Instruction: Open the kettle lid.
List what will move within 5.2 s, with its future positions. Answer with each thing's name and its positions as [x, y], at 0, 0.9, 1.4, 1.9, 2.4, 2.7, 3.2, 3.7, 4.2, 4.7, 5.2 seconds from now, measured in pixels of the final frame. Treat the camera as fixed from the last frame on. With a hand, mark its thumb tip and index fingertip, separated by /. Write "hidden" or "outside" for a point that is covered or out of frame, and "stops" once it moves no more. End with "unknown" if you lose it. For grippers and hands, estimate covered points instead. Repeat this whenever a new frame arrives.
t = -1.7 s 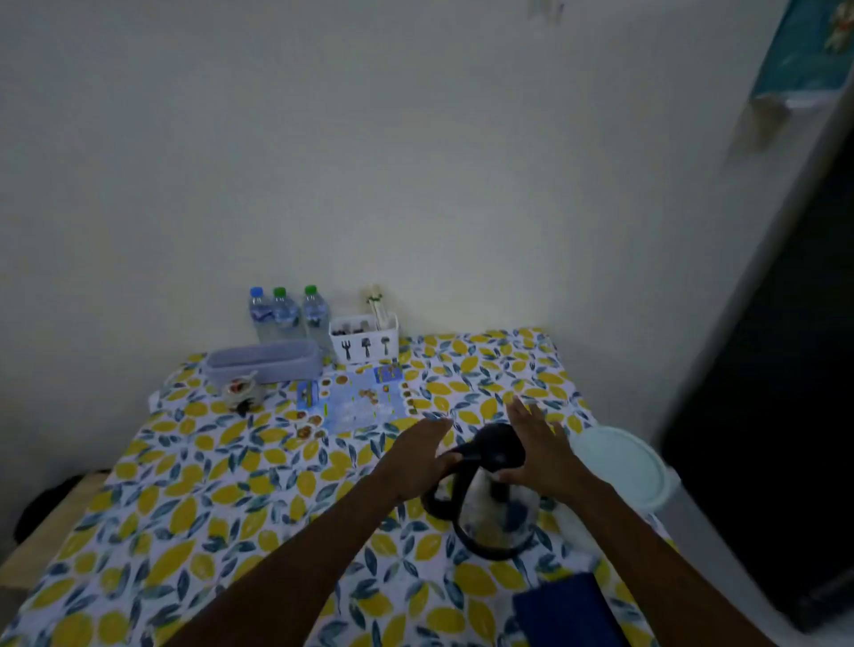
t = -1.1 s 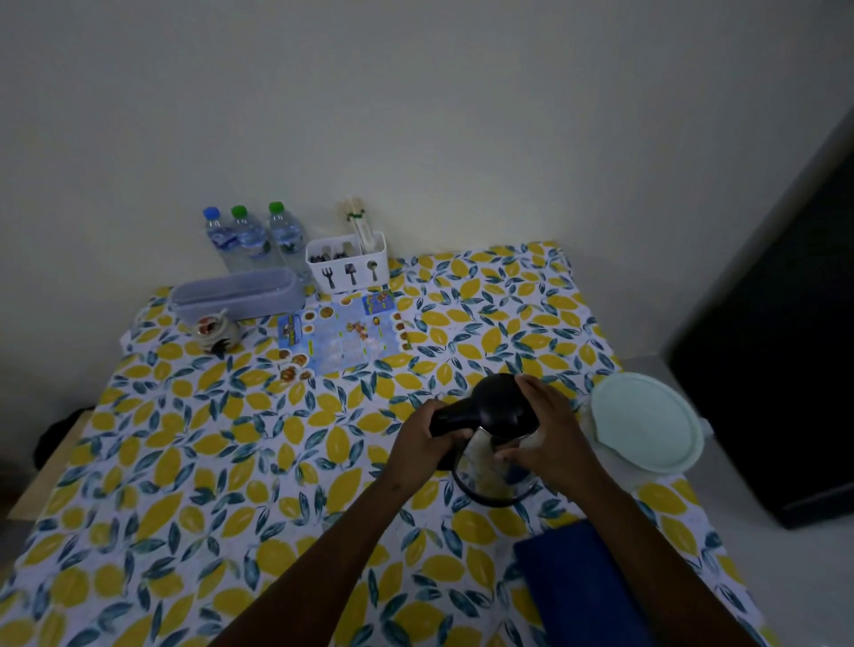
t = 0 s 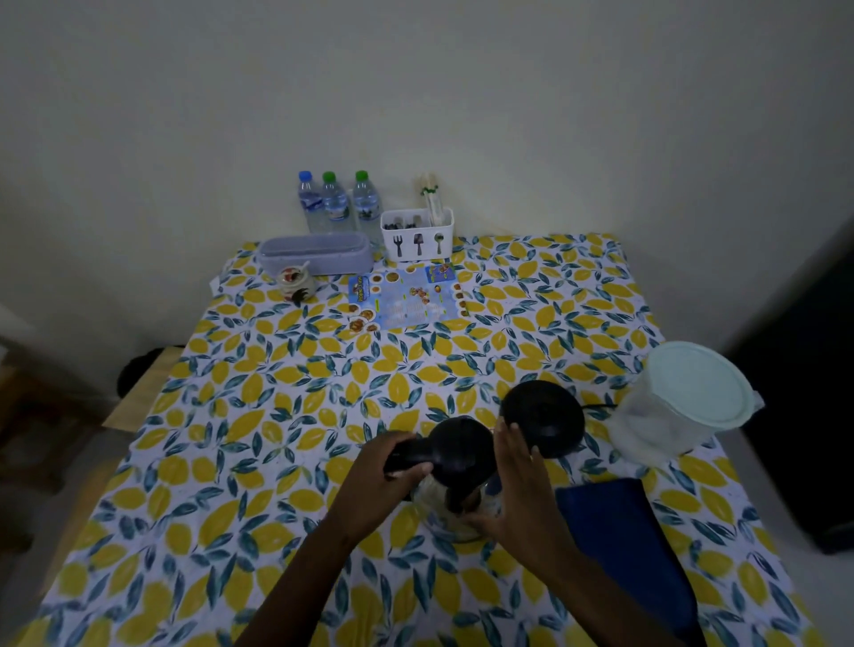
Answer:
clear plastic pitcher with mint lid: [681, 403] [681, 403] [681, 403] [681, 403] [681, 403] [675, 402] [661, 408] [590, 424] [566, 427] [562, 422] [565, 420]
left hand: [439, 463]/[427, 439] [379, 448]/[386, 419] [377, 443]/[372, 401] [598, 450]/[595, 410] [740, 416]/[718, 371] [719, 433]/[711, 371] [709, 444]/[701, 368] [644, 450]/[616, 367] [608, 461]/[554, 367] [599, 453]/[536, 369] [602, 448]/[533, 367]
right hand: [456, 510]/[502, 426] [457, 517]/[504, 443] [454, 524]/[503, 449] [637, 491]/[678, 455] [776, 414]/[780, 404] [729, 381]/[721, 385] [717, 373]/[718, 378] [631, 364]/[643, 365] [586, 357]/[597, 348] [568, 358]/[581, 347] [563, 353]/[576, 339]

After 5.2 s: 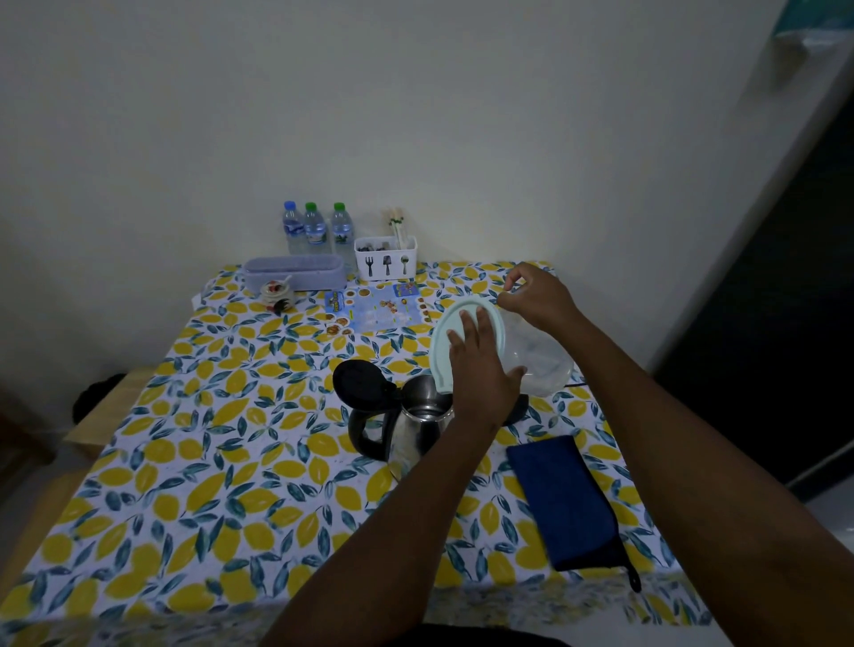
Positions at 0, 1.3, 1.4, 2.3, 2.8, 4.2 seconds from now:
clear plastic pitcher with mint lid: [502, 352] [498, 351] [497, 351] [498, 348] [499, 365] [594, 363]
left hand: [527, 365]/[477, 309] [518, 362]/[462, 313] [518, 362]/[462, 312] [516, 361]/[462, 308] [526, 382]/[497, 318] [619, 385]/[620, 342]
right hand: [497, 301]/[505, 292] [484, 302]/[493, 293] [483, 301]/[492, 292] [486, 298]/[496, 289] [517, 315]/[523, 314] [641, 350]/[634, 349]

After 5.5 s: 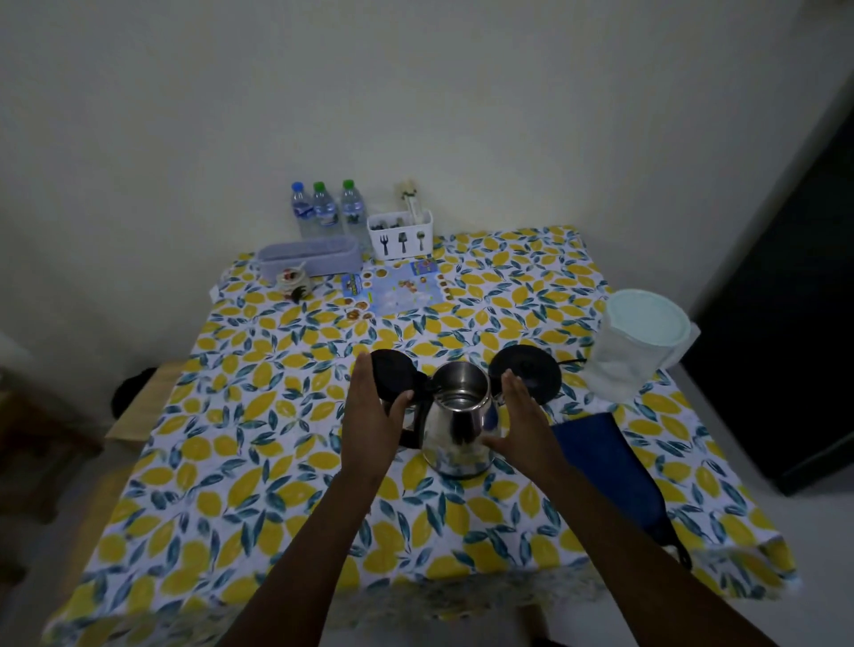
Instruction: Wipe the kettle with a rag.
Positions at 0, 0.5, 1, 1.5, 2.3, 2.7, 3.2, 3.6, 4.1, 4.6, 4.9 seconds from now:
steel electric kettle with black lid and handle: [455, 420] [456, 425] [460, 421] [465, 402] [465, 402] [464, 419] [458, 419] [462, 417] [462, 412] stops
dark blue rag: [617, 474] [617, 474] [617, 474] [613, 475] [577, 423] [493, 397] [490, 392] [503, 394] [503, 394] [463, 431] [465, 463]
left hand: [410, 392]/[366, 353] [482, 401]/[480, 363] [499, 397]/[494, 368] [559, 444]/[555, 418] [531, 405]/[530, 379] [472, 399]/[431, 382] [466, 406]/[432, 386] [467, 405]/[434, 382] [462, 408]/[429, 381] [437, 406]/[424, 377] [430, 399]/[426, 377]
right hand: [474, 436]/[507, 373] [486, 436]/[503, 375] [515, 443]/[535, 385] [572, 480]/[582, 442] [574, 406]/[568, 386] [476, 366]/[464, 349] [475, 376]/[453, 360] [489, 378]/[470, 360] [487, 372]/[482, 381] [453, 431]/[489, 419] [458, 451]/[496, 439]

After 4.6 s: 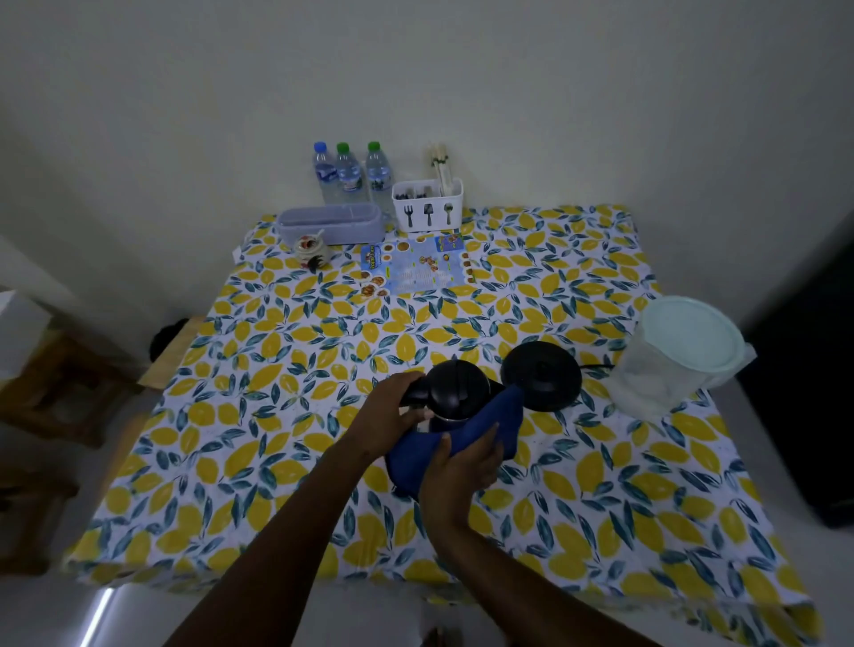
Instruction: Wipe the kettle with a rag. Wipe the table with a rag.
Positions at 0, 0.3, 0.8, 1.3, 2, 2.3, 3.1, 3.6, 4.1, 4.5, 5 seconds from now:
steel electric kettle with black lid and handle: [454, 411] [454, 414] [453, 408] [456, 387] [449, 362] stops
dark blue rag: [454, 442] [452, 476] [452, 475] [523, 453] [514, 461] [480, 472] [448, 508] [457, 506] [513, 458] [461, 515] [507, 521]
left hand: [429, 411]/[421, 377] [422, 403]/[423, 377] [417, 407]/[411, 388] [421, 376]/[410, 369] [402, 447]/[384, 415] [406, 527]/[368, 468] [395, 564]/[356, 477] [393, 569]/[357, 479] [393, 567]/[357, 479] [394, 565]/[357, 478] [412, 547]/[383, 482]
right hand: [444, 439]/[486, 430] [448, 460]/[492, 451] [449, 460]/[494, 452] [516, 460]/[541, 427] [485, 466]/[489, 436] [448, 483]/[443, 454] [435, 550]/[424, 515] [437, 533]/[424, 498] [493, 466]/[483, 435] [444, 534]/[425, 500] [495, 556]/[479, 517]

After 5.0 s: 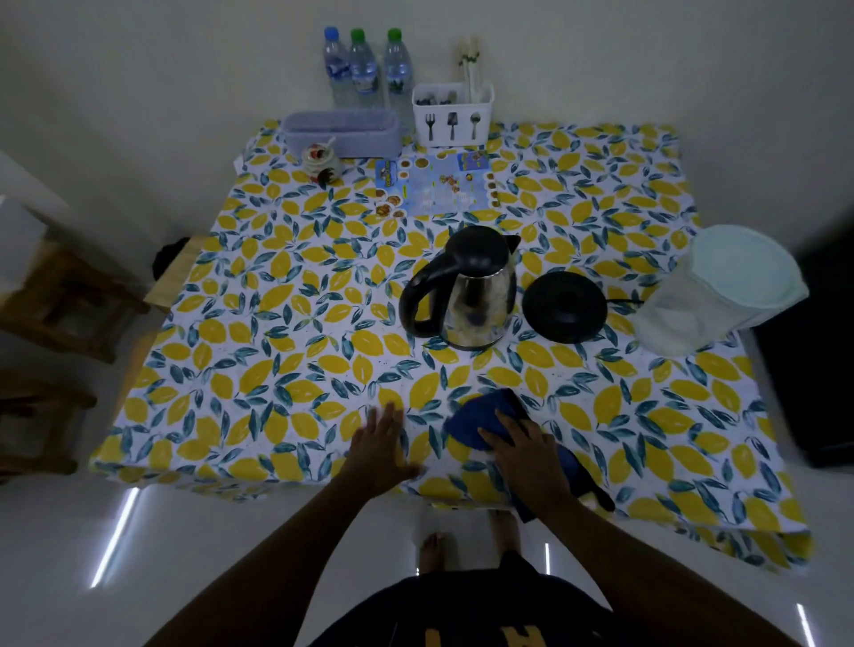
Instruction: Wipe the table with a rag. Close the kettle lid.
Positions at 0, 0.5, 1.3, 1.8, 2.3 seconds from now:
steel electric kettle with black lid and handle: [472, 288] [472, 288] [472, 288] [468, 289] [502, 268]
dark blue rag: [520, 447] [650, 434] [648, 402] stops
left hand: [426, 466]/[398, 406] [533, 442]/[520, 389] [489, 351]/[476, 318] [445, 287]/[433, 269] [488, 250]/[481, 241]
right hand: [506, 478]/[492, 442] [613, 428]/[633, 397] [534, 349]/[545, 305] [465, 303]/[479, 234] [505, 277]/[534, 207]

